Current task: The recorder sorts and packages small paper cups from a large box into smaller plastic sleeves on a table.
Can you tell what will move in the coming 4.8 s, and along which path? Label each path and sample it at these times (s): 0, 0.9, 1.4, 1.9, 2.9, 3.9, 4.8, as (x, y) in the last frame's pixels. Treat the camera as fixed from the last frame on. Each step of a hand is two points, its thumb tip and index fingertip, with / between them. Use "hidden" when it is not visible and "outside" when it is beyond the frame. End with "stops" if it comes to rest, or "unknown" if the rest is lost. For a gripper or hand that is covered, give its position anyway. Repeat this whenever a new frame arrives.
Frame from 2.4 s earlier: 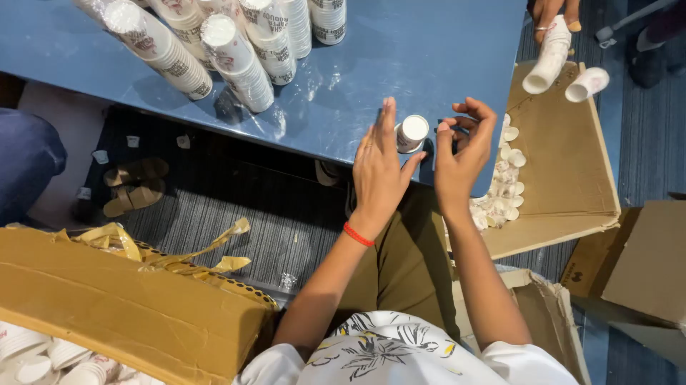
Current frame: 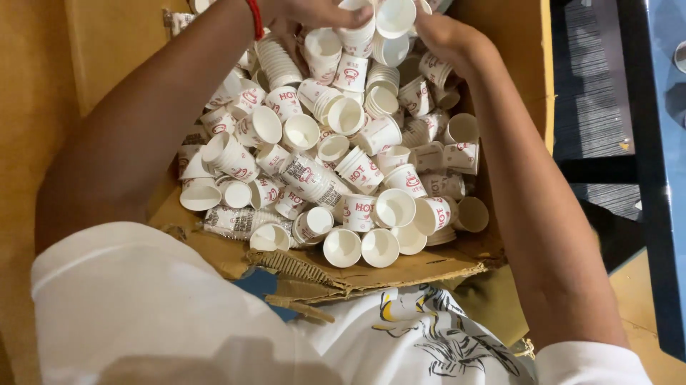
right hand: outside (403, 5)/(408, 23) (394, 27)/(405, 13) (392, 2)/(389, 36) (380, 31)/(383, 38) (467, 30)/(442, 43) outside

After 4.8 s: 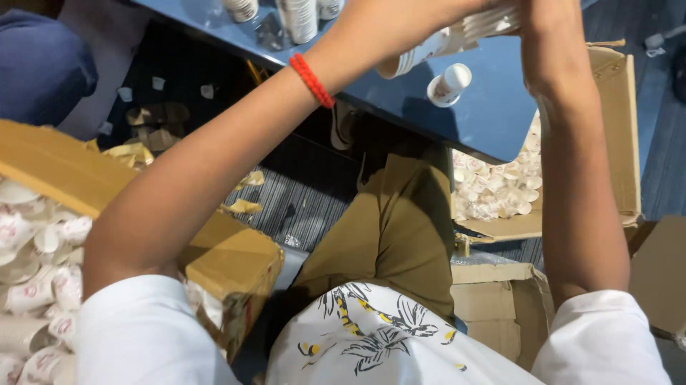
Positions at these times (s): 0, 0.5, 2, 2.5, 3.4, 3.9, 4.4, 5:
short stack of white paper cups: hidden hidden hidden (524, 51) (454, 88) (465, 73) stops
short stack of red-printed paper cups: hidden outside (462, 5) (462, 5) (462, 5) (464, 8) (533, 40) (528, 8)
thicker stack of nested paper cups: hidden (458, 19) (431, 28) (431, 28) (431, 28) (431, 28) (425, 13) outside
paper cup with red HOT print: hidden hidden (405, 48) (403, 55) outside stops
left hand: (492, 9)/(468, 4) (459, 16)/outside (393, 23)/(390, 15) (399, 91)/(393, 53) (452, 120)/(437, 83) (443, 64)/(433, 14) (410, 63)/(417, 22) (438, 66)/(385, 8)

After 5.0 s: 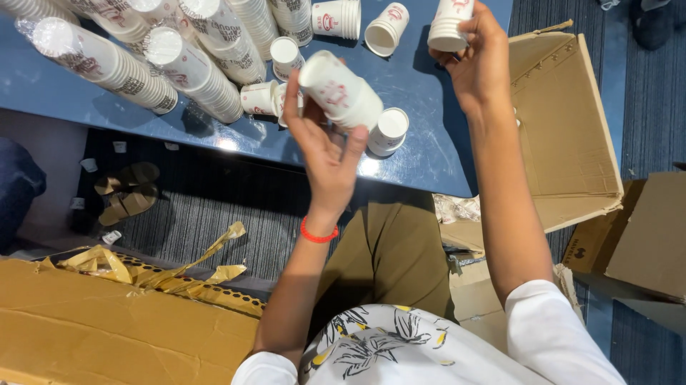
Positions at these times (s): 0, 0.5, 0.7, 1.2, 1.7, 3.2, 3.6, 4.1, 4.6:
short stack of red-printed paper cups: (451, 24) (405, 14) (413, 27) (408, 50) (420, 64) (401, 122) (406, 132) stops
thicker stack of nested paper cups: (340, 92) (394, 118) (393, 126) stops
short stack of HOT paper cups: (337, 18) (337, 18) (337, 18) (337, 18) (344, 24) (356, 102) stops
small stack of nested paper cups: (386, 29) (386, 29) (386, 29) (375, 63) (398, 69) stops
paper cup with red coffee logo: (259, 98) (259, 98) (259, 98) (259, 98) (259, 98) (259, 98) (262, 100) (296, 119) (357, 224)
paper cup with red HOT print: (287, 104) (287, 104) (287, 104) (287, 104) (287, 104) (287, 104) (287, 104) (309, 108) (391, 224)
left hand: (365, 127)/(295, 81) (404, 145)/(388, 96) (405, 150)/(381, 93) (354, 91)/(367, 56) (355, 52)/(365, 5) (342, 158)/(328, 116) (294, 123)/(276, 84) (329, 124)/(301, 100) (392, 232)/(381, 197)
right hand: (468, 24)/outside (389, 20)/(402, 2) (383, 42)/(403, 17) (378, 68)/(391, 49) (402, 70)/(415, 51) (379, 149)/(423, 91) (378, 167)/(428, 93) (380, 167)/(437, 97) (384, 230)/(389, 225)

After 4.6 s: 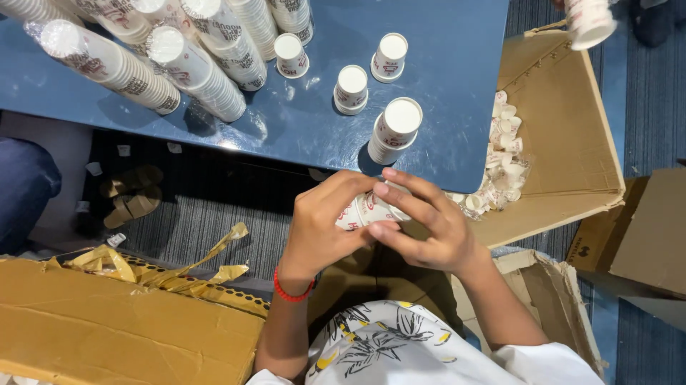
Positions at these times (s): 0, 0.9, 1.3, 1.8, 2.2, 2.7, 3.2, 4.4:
paper cup with red coffee logo: (353, 213) (439, 127) (398, 129) hidden hidden hidden hidden hidden
paper cup with red HOT print: (384, 205) (460, 123) (420, 107) stops
left hand: (388, 222)/(376, 187) (426, 139)/(402, 109) (419, 159)/(383, 117) (358, 345)/(338, 300) outside outside outside outside/(245, 384)
right hand: (381, 220)/(384, 213) (437, 150)/(477, 120) (399, 159)/(447, 117) (358, 266)/(365, 247) (286, 381)/outside outside outside outside/(244, 384)

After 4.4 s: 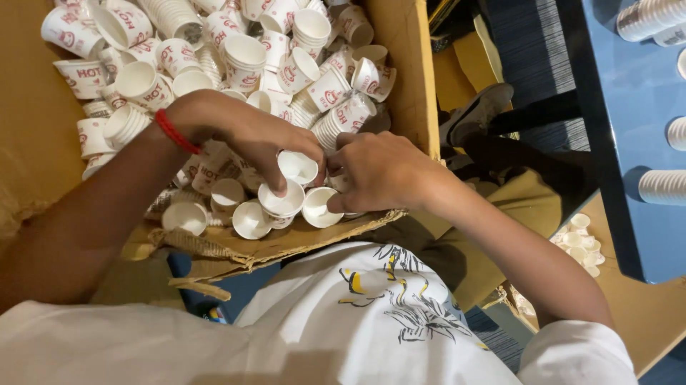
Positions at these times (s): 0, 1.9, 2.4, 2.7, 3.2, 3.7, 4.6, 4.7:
handful of red-printed paper cups: (285, 186) (440, 54) (627, 24) outside outside outside outside outside
bunch of white paper cups: (325, 203) (637, 140) outside outside outside outside stops
left hand: (280, 195)/(323, 179) (416, 68)/(449, 9) unknown
right hand: (333, 209)/(332, 179) (648, 147)/(566, 74) outside unknown

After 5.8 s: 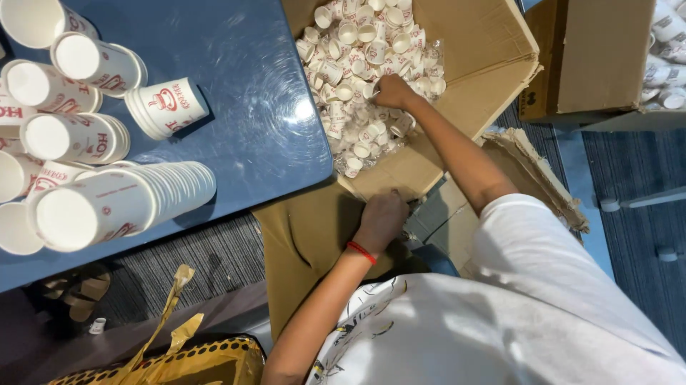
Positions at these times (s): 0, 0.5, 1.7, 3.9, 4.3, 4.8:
clear plastic sleeve: (370, 134) (343, 151) (393, 201) outside hidden hidden
left hand: (400, 205)/(395, 208) (402, 211)/(399, 216) (387, 164)/(369, 150) (408, 195)/(398, 169) (322, 263)/(325, 254) (249, 316)/(192, 294)
right hand: (375, 98)/(376, 92) (343, 155)/(333, 135) (419, 148)/(412, 122) outside (360, 65)/(379, 44) (353, 279)/(352, 266)

